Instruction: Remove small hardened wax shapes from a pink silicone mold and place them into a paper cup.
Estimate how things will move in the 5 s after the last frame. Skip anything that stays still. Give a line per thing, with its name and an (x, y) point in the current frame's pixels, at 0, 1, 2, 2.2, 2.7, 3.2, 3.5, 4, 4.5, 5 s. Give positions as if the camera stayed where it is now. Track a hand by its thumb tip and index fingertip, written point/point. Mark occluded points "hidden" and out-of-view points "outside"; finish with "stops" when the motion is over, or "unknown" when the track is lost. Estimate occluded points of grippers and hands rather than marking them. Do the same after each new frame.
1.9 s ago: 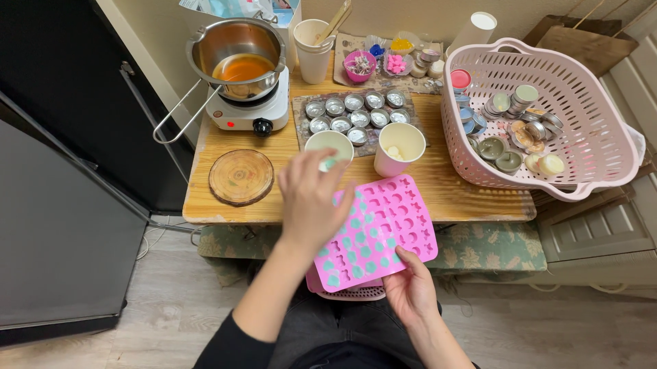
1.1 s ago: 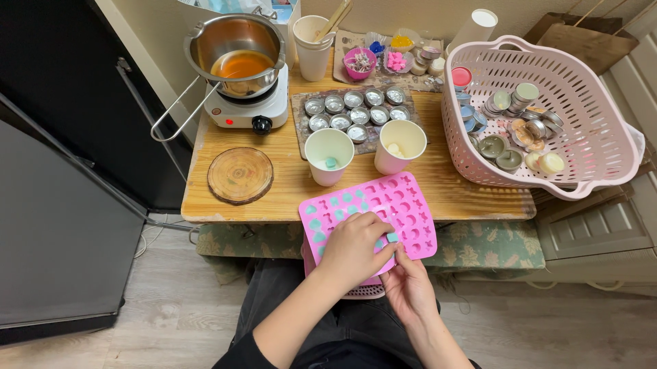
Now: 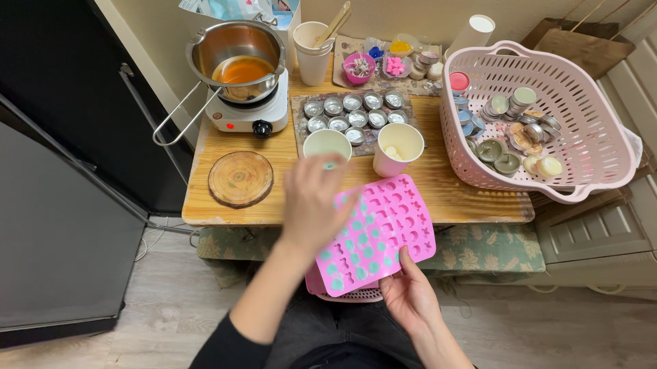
teal wax shape: (398, 257) (402, 252) (330, 152) (325, 152) hidden hidden hidden hidden hidden hidden
teal wax shape: (388, 262) hidden (387, 259) (383, 259) (386, 255) (388, 252) (376, 230) hidden hidden hidden
left hand: (363, 195)/(353, 173) (406, 262)/(402, 247) (336, 162)/(329, 149) (329, 158)/(322, 147) (396, 269)/(392, 241) (388, 261)/(385, 246) (377, 239)/(375, 229) (323, 163)/(320, 159) (378, 252)/(375, 232) (377, 252)/(376, 240)
right hand: (407, 249)/(391, 245) (411, 260)/(407, 246) (400, 264)/(394, 258) (398, 262)/(390, 263) (398, 263)/(388, 261) (398, 258)/(387, 261) (400, 261)/(392, 269) (390, 257)/(379, 253) (389, 252)/(380, 248) (387, 251)/(378, 245)

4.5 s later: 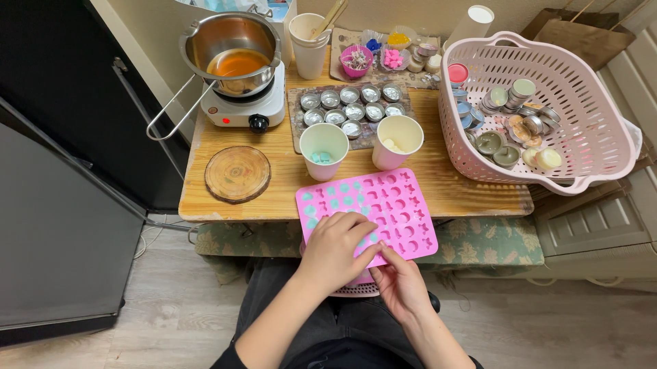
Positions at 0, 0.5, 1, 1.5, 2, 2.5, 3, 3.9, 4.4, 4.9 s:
pink silicone mold: (366, 223) (367, 224) (372, 229) (374, 234) (374, 233) (375, 233) (376, 237) stops
teal wax shape: (374, 237) (375, 239) (337, 159) hidden hidden hidden hidden hidden hidden hidden
teal wax shape: (365, 213) (367, 214) (368, 215) (372, 220) (373, 221) (374, 223) (375, 224) (380, 225) (382, 217) hidden
teal wax shape: (360, 198) (363, 199) (362, 202) (364, 208) (365, 209) (366, 211) (367, 212) hidden hidden (367, 216)
teal wax shape: (357, 186) (359, 187) (357, 190) (359, 195) (361, 196) (360, 195) (360, 201) hidden hidden (359, 206)
left hand: (376, 246)/(373, 226) (376, 247)/(375, 235) (338, 170)/(338, 159) (337, 166)/(334, 149) (381, 244)/(378, 227) (379, 228)/(375, 222) (326, 159)/(321, 150) (382, 236)/(378, 223) (380, 223)/(375, 217) (327, 154)/(320, 146)
right hand: (389, 246)/(379, 242) (387, 245)/(377, 239) (389, 241)/(377, 234) (390, 242)/(380, 232) (393, 242)/(385, 232) (394, 242)/(383, 233) (398, 243)/(383, 232) (405, 242)/(384, 230) stops

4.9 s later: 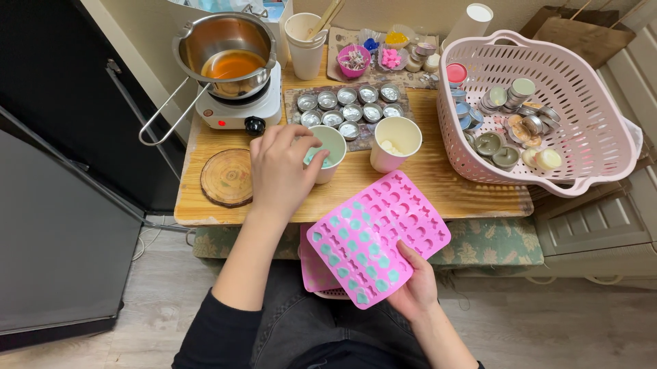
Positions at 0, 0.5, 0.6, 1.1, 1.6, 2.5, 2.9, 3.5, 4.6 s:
pink silicone mold: (379, 239) (381, 238) (381, 239) (381, 239) (381, 239) (389, 240) (386, 242) (385, 240) (397, 246)
teal wax shape: hidden hidden hidden hidden (358, 225) (369, 223) (371, 221) (370, 214) hidden
teal wax shape: (357, 206) hidden hidden hidden (358, 206) hidden hidden hidden (370, 219)
left hand: (325, 155)/(317, 147) (374, 233)/(381, 221) (373, 233)/(381, 222) (377, 229)/(382, 223) (360, 183)/(357, 178) (376, 235)/(371, 214) (376, 231)/(372, 214) (373, 221)/(369, 214) (352, 215)/(342, 216)
right hand: (402, 241)/(380, 229) (405, 241)/(381, 230) (405, 242)/(381, 230) (405, 242)/(381, 232) (404, 242)/(381, 231) (415, 245)/(388, 231) (413, 243)/(387, 230) (412, 240)/(387, 228) (427, 242)/(403, 231)

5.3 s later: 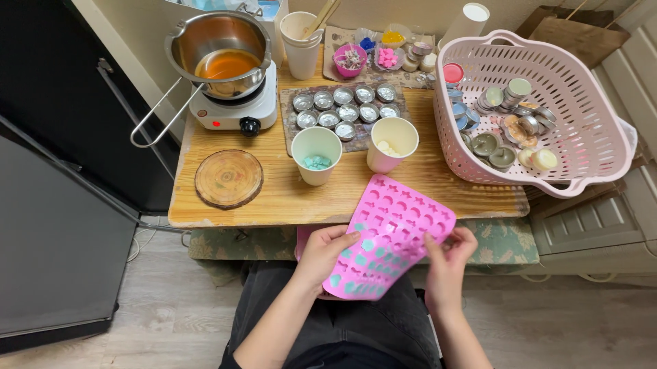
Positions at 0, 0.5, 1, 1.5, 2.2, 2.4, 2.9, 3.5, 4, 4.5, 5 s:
pink silicone mold: (390, 238) (382, 233) (377, 236) (373, 235) (372, 234) (371, 232) (368, 233) (370, 228) stops
teal wax shape: (359, 228) (352, 223) (346, 221) (339, 224) (340, 215) (350, 207) (330, 157) hidden hidden hidden hidden
left hand: (356, 235)/(365, 235) (352, 232)/(360, 228) (344, 230)/(350, 224) (340, 230)/(346, 220) (340, 231)/(349, 227) (342, 235)/(353, 230) (339, 231)/(350, 227) (331, 225)/(346, 221) (339, 243)/(350, 231) (340, 238)/(350, 228) (339, 236)/(347, 228)
right hand: (433, 238)/(448, 228) (396, 236)/(430, 206) (355, 237)/(351, 206) (346, 233)/(345, 211) (345, 222)/(345, 212) (356, 211)/(356, 204) (336, 161)/(339, 152) (345, 252)/(344, 225) (351, 249)/(348, 225) (355, 250)/(352, 228) (353, 248)/(357, 232)

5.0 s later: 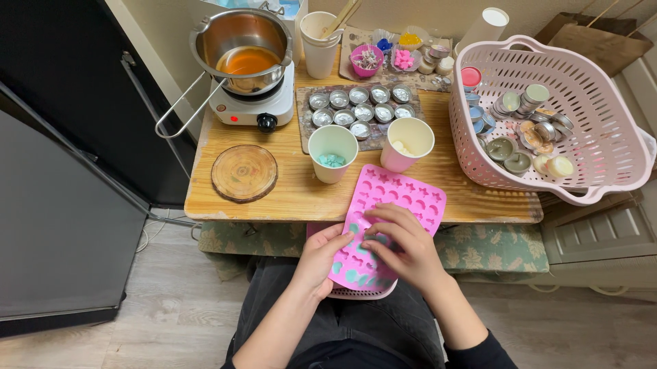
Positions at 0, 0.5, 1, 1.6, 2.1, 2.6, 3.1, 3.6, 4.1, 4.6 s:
teal wax shape: (368, 237) (347, 150) hidden hidden hidden hidden hidden hidden hidden hidden
teal wax shape: (353, 229) (354, 224) (355, 223) (359, 227) (356, 224) (355, 219) (361, 193) hidden hidden hidden
left hand: (350, 233)/(359, 225) (347, 231)/(356, 226) (347, 232)/(356, 222) (350, 232)/(357, 228) (348, 230)/(356, 227) (344, 229)/(351, 223) (339, 228)/(350, 221) (339, 228)/(348, 222) (342, 228)/(352, 221) (354, 233)/(345, 205)
right hand: (366, 245)/(371, 229) (350, 158)/(348, 142) (361, 223)/(363, 204) (359, 238)/(366, 218) (358, 234)/(360, 216) (358, 227)/(358, 215) (366, 194)/(366, 191) (350, 155)/(353, 146) (417, 259)/(397, 256) (396, 253)/(377, 240)

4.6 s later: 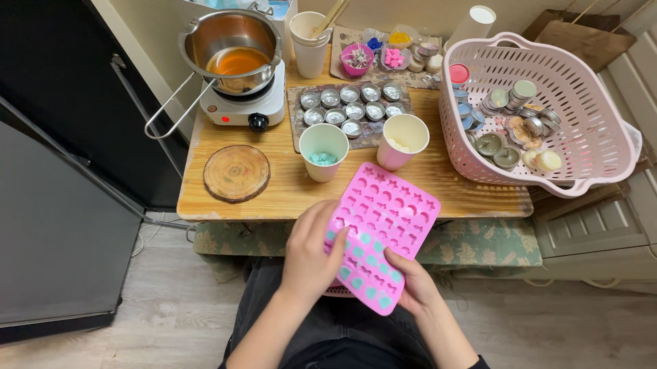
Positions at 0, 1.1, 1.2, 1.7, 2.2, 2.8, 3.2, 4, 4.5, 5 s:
pink silicone mold: (380, 236) (375, 235) (374, 236) (372, 234) (370, 234) (373, 234) (372, 234) (369, 231) stops
teal wax shape: (364, 239) (359, 231) (361, 231) (328, 164) hidden hidden hidden hidden hidden hidden
teal wax shape: (378, 247) (371, 241) (373, 242) (374, 241) (374, 239) (377, 241) (370, 227) hidden hidden hidden
left hand: (345, 230)/(336, 203) (364, 237)/(358, 224) (364, 237)/(359, 224) (335, 177)/(328, 159) (362, 214)/(358, 191) (380, 250)/(375, 233) (375, 239)/(370, 222) (332, 161)/(323, 147) (394, 262)/(390, 239) (386, 253)/(386, 237)
right hand: (389, 249)/(370, 238) (383, 242)/(361, 235) (383, 242)/(361, 235) (387, 241)/(366, 236) (388, 241)/(371, 234) (392, 240)/(374, 233) (395, 241)/(372, 236) (397, 248)/(376, 241) (400, 245)/(384, 240) (399, 244)/(382, 241)

